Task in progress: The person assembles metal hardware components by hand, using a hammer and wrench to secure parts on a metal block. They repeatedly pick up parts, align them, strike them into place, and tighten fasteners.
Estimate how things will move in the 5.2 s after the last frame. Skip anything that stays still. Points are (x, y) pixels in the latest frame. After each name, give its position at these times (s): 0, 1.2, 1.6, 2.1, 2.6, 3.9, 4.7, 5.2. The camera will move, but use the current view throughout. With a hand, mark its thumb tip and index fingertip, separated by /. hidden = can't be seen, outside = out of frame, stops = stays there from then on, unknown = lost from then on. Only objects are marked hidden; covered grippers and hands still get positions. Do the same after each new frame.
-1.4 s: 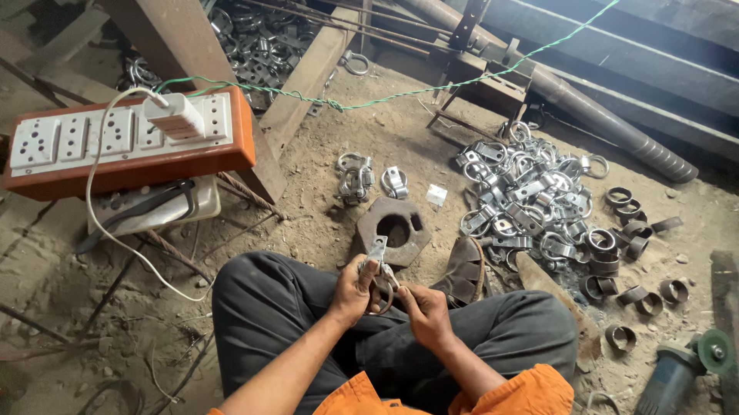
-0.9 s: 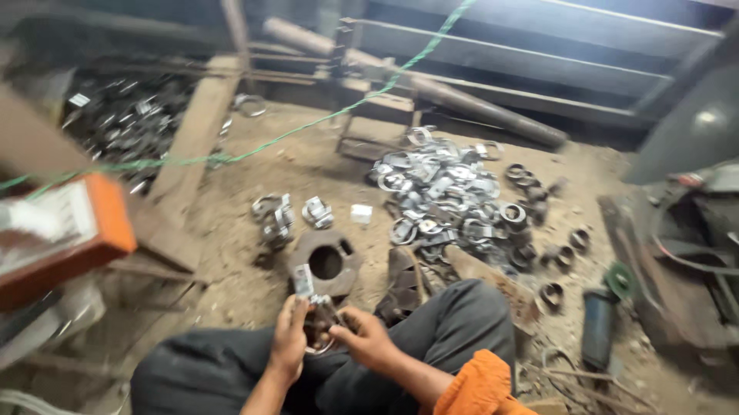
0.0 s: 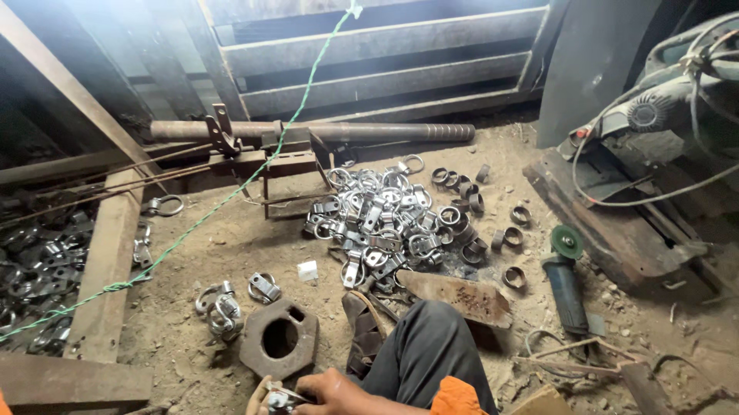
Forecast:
small open-ended wrench: (296, 395) (317, 331) (308, 344) (312, 361) (274, 374) hidden hidden (351, 312)
U-shaped steel shackle: (223, 323) (223, 323) (223, 323) (223, 323) (223, 323) hidden hidden (332, 366)
folded steel bracket with hole: (229, 308) (229, 308) (229, 308) (229, 308) (229, 308) hidden hidden (335, 316)
left hand: (270, 382)/(279, 357) (271, 399)/(283, 379) outside/(305, 400) outside/(306, 409) outside/(292, 412) unknown
right hand: (298, 411)/(302, 399) (308, 342)/(313, 333) (305, 361)/(306, 353) (304, 373)/(295, 353) (301, 383)/(303, 379) unknown

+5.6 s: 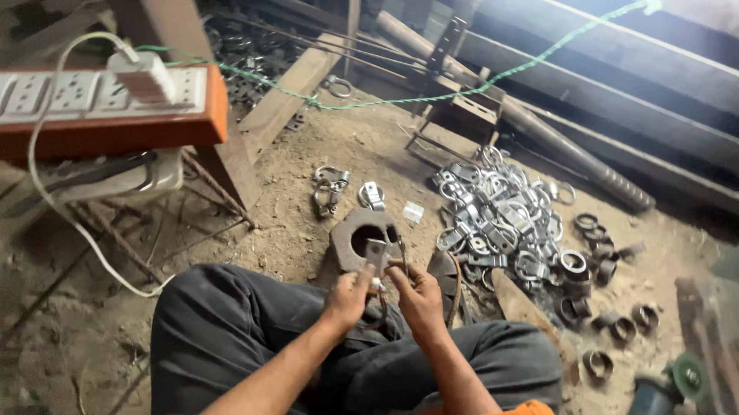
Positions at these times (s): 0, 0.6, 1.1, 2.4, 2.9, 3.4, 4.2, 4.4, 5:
small open-ended wrench: (404, 261) (379, 279) (385, 280) (379, 281) (383, 284) (389, 288) (382, 281) (382, 277) (385, 283)
U-shaped steel shackle: (372, 309) (364, 289) (368, 292) (362, 285) (369, 285) (375, 303) (367, 287) (365, 275) (375, 287)
folded steel bracket with hole: (375, 261) (354, 238) (367, 243) (350, 241) (362, 241) (378, 251) (357, 239) (356, 238) (365, 243)
steel bolt: (412, 272) (369, 264) (372, 265) hidden hidden (375, 275) hidden hidden hidden
left hand: (372, 268)/(379, 280) (354, 240)/(360, 263) (357, 240)/(365, 265) (351, 245)/(361, 267) (357, 245)/(366, 272) (361, 251)/(365, 276) (355, 245)/(365, 268) (359, 247)/(362, 265) (359, 248)/(373, 267)
right hand: (395, 271)/(389, 270) (383, 285)/(385, 277) (386, 287)/(389, 280) (383, 288)/(388, 308) (386, 291)/(393, 303) (389, 291)/(398, 302) (390, 284)/(394, 312) (389, 284)/(389, 314) (391, 287)/(392, 306)

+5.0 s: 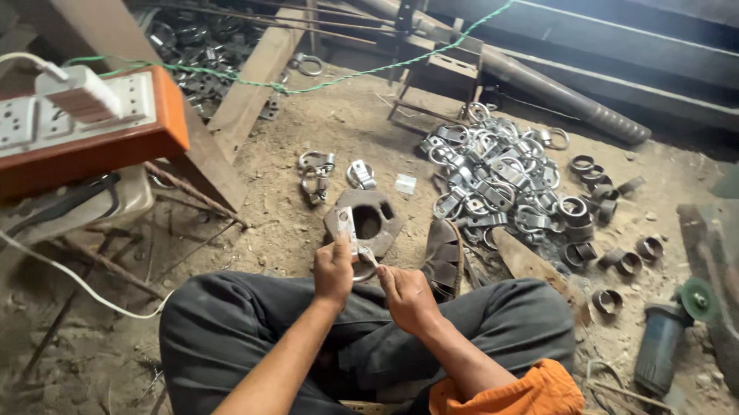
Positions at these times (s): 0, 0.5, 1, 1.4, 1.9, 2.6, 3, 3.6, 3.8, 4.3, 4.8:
small open-ended wrench: (374, 263) (386, 272) (373, 259) (369, 261) (369, 265) (390, 247) (366, 265) (366, 266) (372, 263) (381, 256) (369, 258)
U-shaped steel shackle: (364, 270) (367, 300) (360, 263) (355, 259) (357, 260) (355, 284) (351, 260) (354, 261) (358, 261) (360, 286) (357, 265)
folded steel bracket with hole: (345, 227) (369, 244) (343, 221) (341, 228) (344, 227) (349, 233) (334, 225) (338, 226) (345, 222) (359, 230) (340, 218)
steel bolt: hidden (370, 265) hidden hidden hidden (350, 256) hidden hidden hidden (352, 255) (348, 256)
left hand: (343, 232)/(361, 247) (356, 241)/(352, 270) (342, 232)/(353, 251) (346, 239)/(347, 248) (348, 239)/(350, 257) (335, 233)/(342, 260) (336, 237)/(341, 252) (339, 238)/(344, 249) (344, 233)/(352, 252) (346, 230)/(349, 261) (340, 226)/(350, 247)
right hand: (381, 267)/(385, 284) (385, 275)/(403, 280) (380, 264)/(387, 291) (376, 265)/(384, 296) (377, 269)/(385, 303) (391, 251)/(398, 271) (372, 264)/(384, 296) (371, 266)/(381, 299) (376, 266)/(383, 292) (382, 261)/(396, 271) (376, 261)/(388, 289)

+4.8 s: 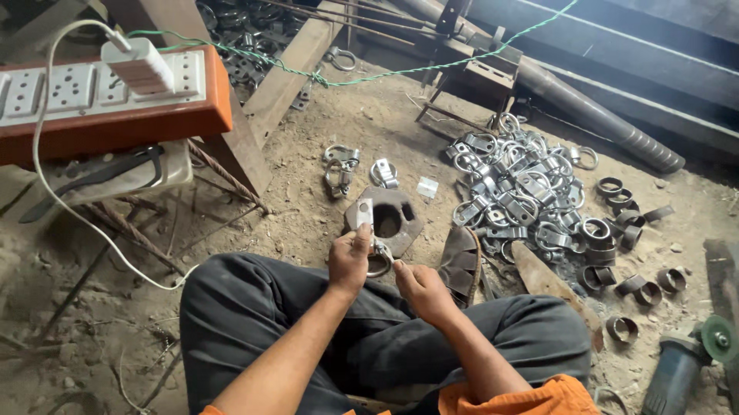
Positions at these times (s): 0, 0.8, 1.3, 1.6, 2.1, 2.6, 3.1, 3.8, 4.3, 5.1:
small open-ended wrench: (390, 259) (411, 253) (406, 238) (415, 251) (407, 252) (408, 248) (407, 247) (433, 246) (407, 251) (406, 247)
U-shaped steel shackle: (378, 265) (370, 286) (382, 288) (384, 287) (383, 286) (383, 284) (383, 286) (383, 285) (390, 280) (398, 280)
folded steel bracket with hole: (365, 217) (374, 238) (382, 237) (380, 236) (379, 235) (379, 232) (377, 234) (376, 232) (377, 230) (391, 224)
steel bolt: (369, 255) (363, 255) (374, 261) (381, 264) (383, 261) (384, 259) (382, 260) (382, 259) (385, 253) (392, 247)
left hand: (364, 225)/(372, 247) (363, 235)/(362, 261) (378, 242)/(388, 261) (378, 242)/(390, 261) (377, 240)/(385, 261) (376, 238)/(387, 258) (377, 240)/(392, 255) (375, 238)/(390, 250) (370, 234)/(387, 247) (379, 243)/(391, 241)
right hand: (397, 263)/(407, 291) (400, 264)/(404, 267) (393, 265)/(391, 263) (393, 266)/(395, 259) (398, 263)/(396, 259) (394, 266)/(393, 256) (393, 264)/(394, 258) (412, 259)/(414, 257) (395, 265)/(393, 267) (401, 262)/(403, 244)

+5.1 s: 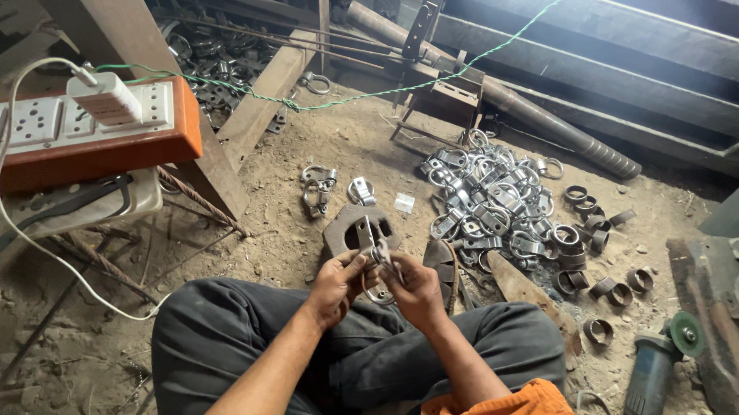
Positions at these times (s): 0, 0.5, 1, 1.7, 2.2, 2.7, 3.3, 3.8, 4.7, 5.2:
small open-ended wrench: (387, 258) (405, 261) (410, 258) (437, 244) (476, 257) (530, 284) hidden hidden (458, 244) (429, 259)
U-shaped steel shackle: (380, 290) (386, 297) (389, 300) (405, 282) (433, 282) (476, 295) (491, 298) (477, 294) (430, 273) (415, 296)
folded steel bracket with hole: (371, 236) (376, 241) (379, 243) (408, 231) (451, 236) (511, 253) (531, 259) (504, 257) (433, 232) (399, 252)
steel bolt: (373, 258) (376, 261) (375, 266) (360, 257) (369, 305) (489, 381) (481, 386) (424, 339) (389, 269) (403, 294)
left hand: (360, 256)/(372, 253) (367, 260)/(379, 257) (369, 265)/(378, 256) (348, 254)/(361, 254) (358, 270)/(369, 276) (448, 315)/(455, 326) (439, 324)/(444, 334) (401, 302)/(406, 307) (375, 261)/(375, 257) (385, 268)/(381, 240)
right hand: (382, 272)/(384, 255) (385, 270)/(380, 260) (385, 269)/(384, 263) (422, 252)/(410, 257) (455, 255)/(441, 255) (507, 269)/(493, 267) (524, 275)/(509, 270) (501, 272)/(486, 267) (436, 248)/(430, 247) (411, 273)/(406, 268)

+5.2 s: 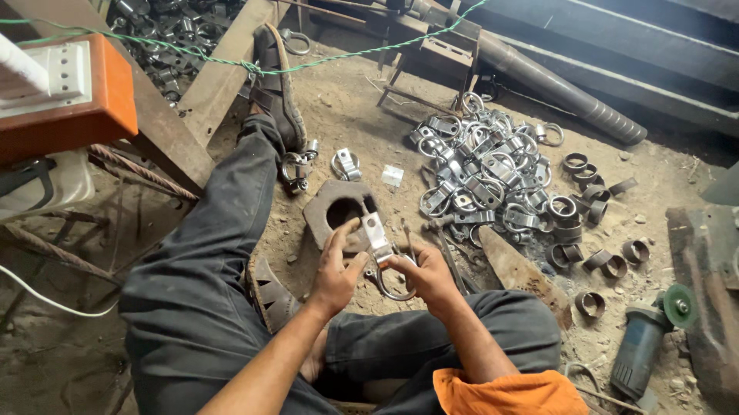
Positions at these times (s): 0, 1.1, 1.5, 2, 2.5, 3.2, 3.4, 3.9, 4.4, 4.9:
small open-ended wrench: (410, 244) (418, 239) (417, 238) (416, 236) (420, 224) (413, 237) (391, 249) stops
U-shaped steel shackle: (395, 284) (410, 260) (410, 259) (409, 256) (392, 255) (379, 254) (375, 256) (374, 255) (346, 246) (338, 236)
folded steel bracket with hole: (376, 236) (361, 247) (356, 246) (353, 244) (364, 271) (406, 268) stops
dark metal hammer: (454, 266) (454, 266) (454, 266) (454, 266) (454, 266) (454, 266) (453, 257) (452, 240) (454, 229) (413, 268)
left hand: (362, 254)/(358, 223) (368, 258)/(375, 264) (366, 256)/(374, 263) (363, 255)/(371, 260) (376, 267)/(375, 267) (363, 250)/(368, 249) (361, 250)/(366, 250) (357, 251)/(363, 248) (335, 248)/(333, 241) (332, 241)/(331, 236)
right hand: (391, 259)/(387, 252) (405, 251)/(409, 249) (405, 250)/(408, 249) (405, 250)/(405, 243) (416, 242)/(404, 230) (409, 247)/(402, 242) (414, 247)/(411, 240) (461, 245)/(460, 245) (456, 234)/(459, 234) (412, 272)/(393, 285)

